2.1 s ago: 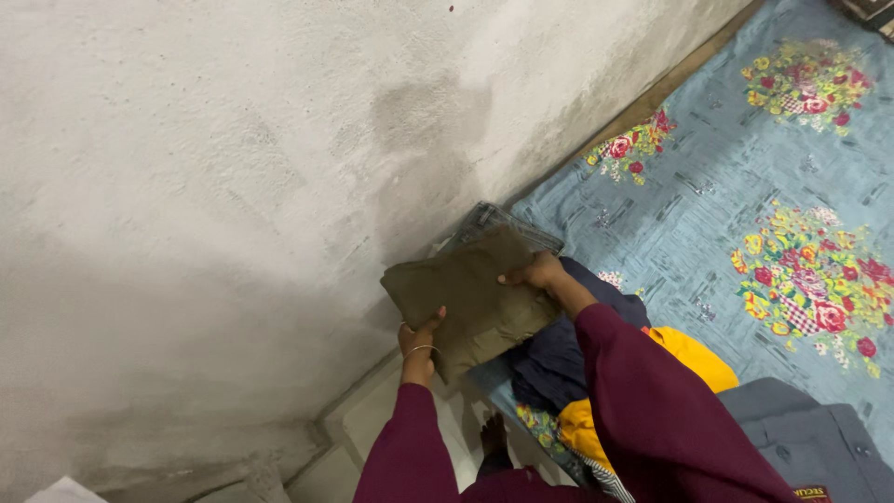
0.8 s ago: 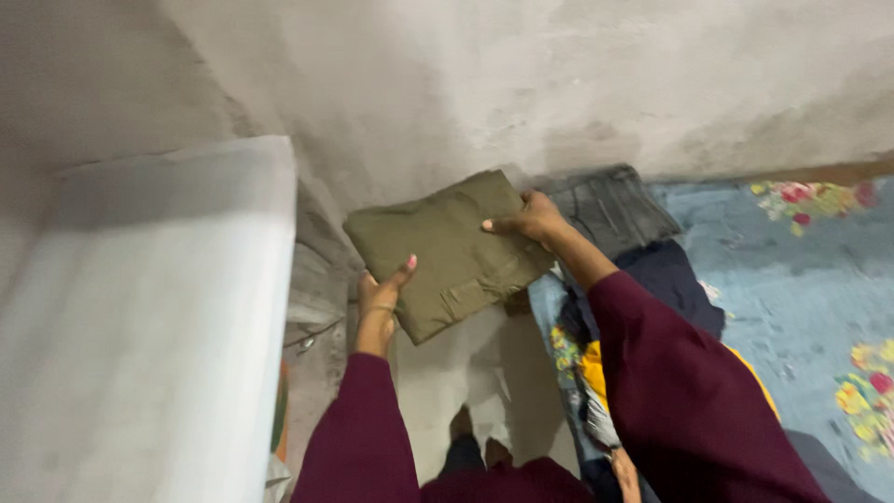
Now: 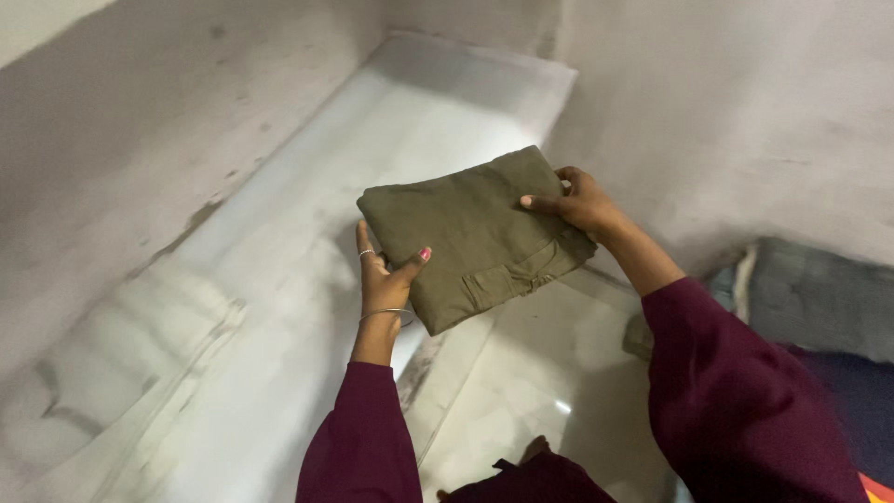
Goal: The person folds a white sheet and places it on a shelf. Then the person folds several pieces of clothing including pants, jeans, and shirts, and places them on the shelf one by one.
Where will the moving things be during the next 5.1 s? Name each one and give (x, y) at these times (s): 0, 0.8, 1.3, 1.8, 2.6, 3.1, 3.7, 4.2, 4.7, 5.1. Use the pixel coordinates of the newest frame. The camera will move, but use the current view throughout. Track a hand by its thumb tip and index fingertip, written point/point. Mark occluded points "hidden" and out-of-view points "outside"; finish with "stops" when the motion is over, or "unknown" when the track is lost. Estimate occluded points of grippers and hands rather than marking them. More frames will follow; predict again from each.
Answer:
folded olive green pants: (475, 238) (161, 340) (77, 353) (87, 346) (168, 368) (140, 367) (80, 367) stops
left hand: (431, 253)/(365, 218) (6, 436)/outside outside outside outside outside outside (1, 441)/outside (118, 391)/(54, 389) (344, 293)/(296, 268)
right hand: (524, 201)/(552, 176) (175, 286)/(208, 252) (58, 291)/(82, 261) (60, 280)/(86, 256) (117, 309)/(112, 284) (59, 334)/(63, 300) (25, 387)/(34, 343) (41, 392)/(33, 351) (124, 361)/(111, 312) (359, 283)/(356, 246)

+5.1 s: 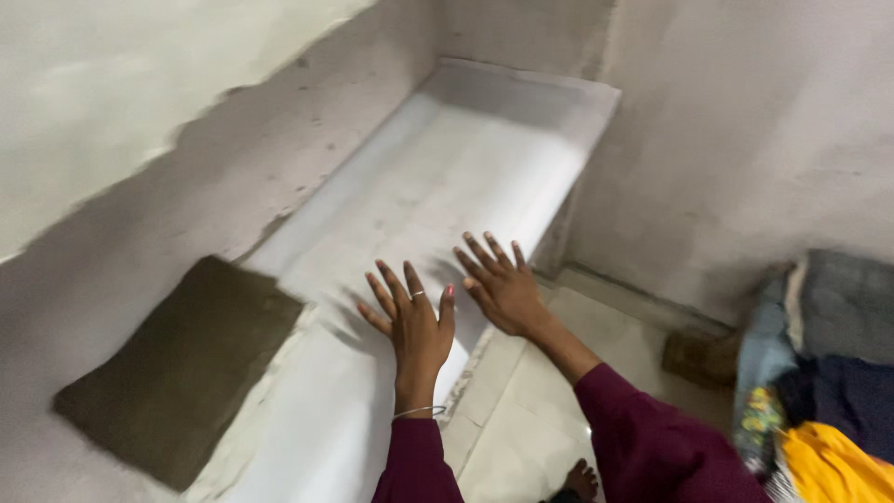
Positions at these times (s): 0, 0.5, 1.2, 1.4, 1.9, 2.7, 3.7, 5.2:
folded grey jeans: (849, 307) (849, 307) (849, 307) (849, 307) (849, 307) (780, 285) (762, 286) (832, 264)
left hand: (451, 290)/(404, 267) (658, 248)/(621, 215) (825, 276)/(792, 243) (839, 275)/(813, 240) (781, 280)/(752, 259) (781, 272)/(742, 277) (764, 253)/(749, 271) (805, 231)/(799, 231)
right hand: (464, 282)/(458, 248) (684, 239)/(685, 210) (860, 278)/(876, 257) (882, 274)/outside (876, 268)/(882, 267) (836, 297)/(866, 293) (817, 298)/(833, 314) outside

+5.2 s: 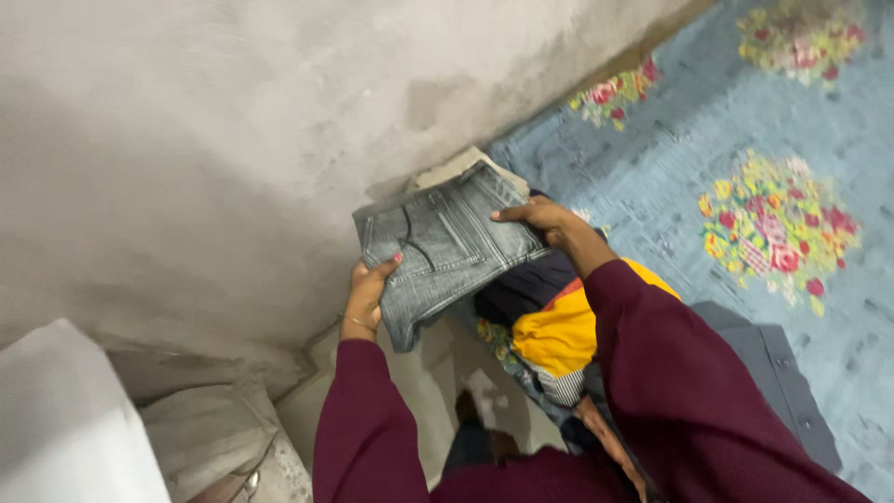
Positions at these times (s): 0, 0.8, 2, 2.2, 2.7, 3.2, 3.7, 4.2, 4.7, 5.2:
folded grey jeans: (444, 249) outside hidden hidden hidden hidden hidden hidden hidden hidden
left hand: (399, 262)/(397, 253) outside outside unknown
right hand: (497, 220)/(494, 216) (326, 390)/(344, 372) outside outside outside outside outside outside outside outside

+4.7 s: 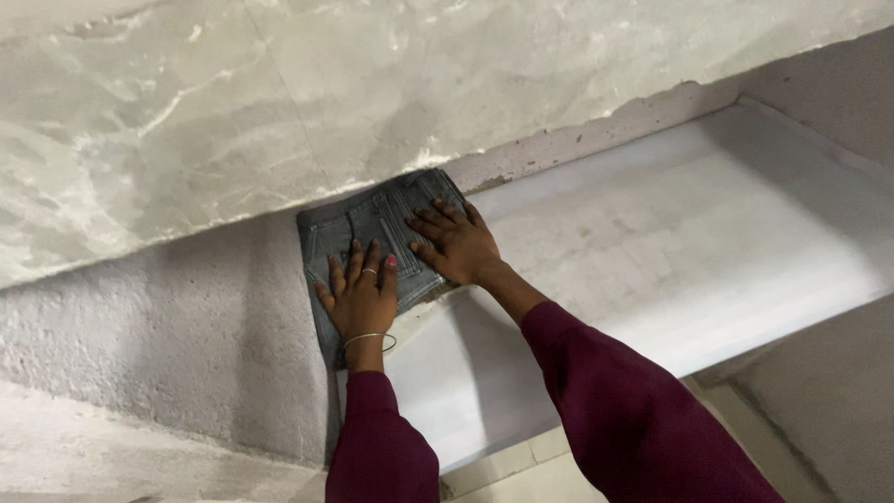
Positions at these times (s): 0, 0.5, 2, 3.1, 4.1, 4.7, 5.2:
left hand: (391, 263)/(373, 242) (420, 259)/(403, 236) outside outside outside outside outside
right hand: (414, 247)/(412, 218) (444, 256)/(441, 224) outside outside outside outside outside

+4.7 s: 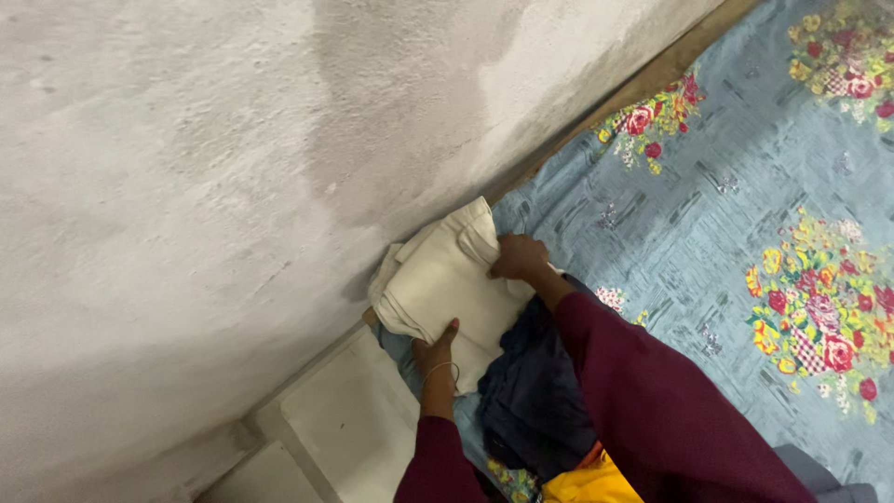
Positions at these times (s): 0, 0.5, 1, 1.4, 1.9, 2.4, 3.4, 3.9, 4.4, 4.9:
folded cream pants: (450, 291) (471, 271) (472, 278) (485, 315) (463, 399) outside outside outside outside outside
left hand: (455, 318)/(429, 335) (443, 306)/(432, 297) (434, 328)/(417, 307) (439, 371)/(419, 337) (410, 499)/(383, 447) outside unknown
right hand: (491, 280)/(499, 248) (508, 259)/(517, 226) (520, 275)/(528, 234) (540, 323)/(534, 287) (527, 425)/(517, 362) outside unknown

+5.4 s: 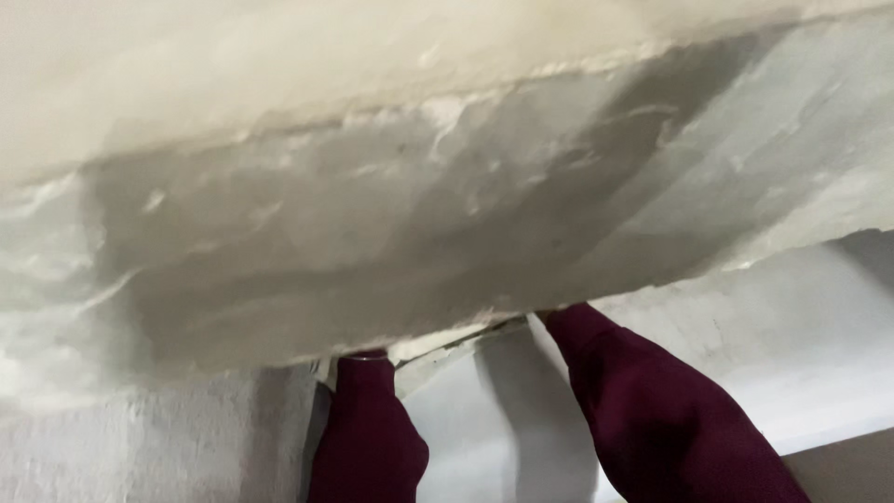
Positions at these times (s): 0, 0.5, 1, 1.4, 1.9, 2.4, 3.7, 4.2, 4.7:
folded cream pants: (440, 338) (441, 331) (442, 323) (431, 336) (424, 324) (414, 318) (414, 318) hidden hidden
left hand: (388, 256)/(344, 248) (381, 289)/(343, 277) (403, 262)/(372, 241) (409, 299)/(381, 272) (410, 283)/(386, 261) (416, 315)/(386, 278) (814, 422)/(815, 360) outside outside
right hand: (499, 256)/(499, 237) (509, 187)/(506, 168) (473, 257)/(478, 238) (432, 284)/(441, 264) (416, 279)/(432, 256) (423, 308)/(435, 266) (860, 451)/outside outside outside

